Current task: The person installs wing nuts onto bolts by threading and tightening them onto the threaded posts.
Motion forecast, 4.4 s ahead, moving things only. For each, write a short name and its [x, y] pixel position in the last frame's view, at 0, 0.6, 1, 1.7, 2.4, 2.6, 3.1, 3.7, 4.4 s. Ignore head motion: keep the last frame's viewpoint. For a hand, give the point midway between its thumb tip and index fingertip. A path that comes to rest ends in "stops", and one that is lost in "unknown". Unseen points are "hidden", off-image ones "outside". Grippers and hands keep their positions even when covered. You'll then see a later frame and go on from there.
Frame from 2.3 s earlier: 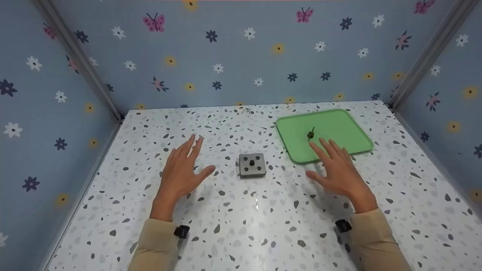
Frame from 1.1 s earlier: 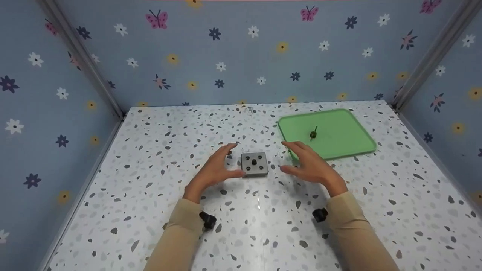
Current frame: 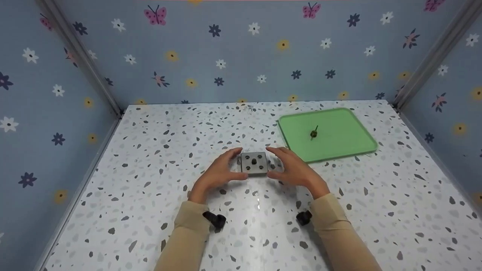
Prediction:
right hand: [262, 157] [270, 151] [284, 143] [301, 137] [310, 127] [310, 127] [308, 127] stops

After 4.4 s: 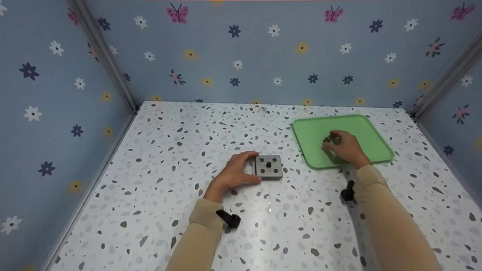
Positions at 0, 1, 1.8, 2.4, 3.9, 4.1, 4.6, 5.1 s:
dark metal wing nut: [328, 139] [318, 137] [303, 139] [292, 144] [274, 154] [272, 156] [271, 160] [270, 160]
right hand: [321, 134] [313, 130] [297, 133] [287, 138] [269, 149] [267, 151] [265, 153] [264, 155]

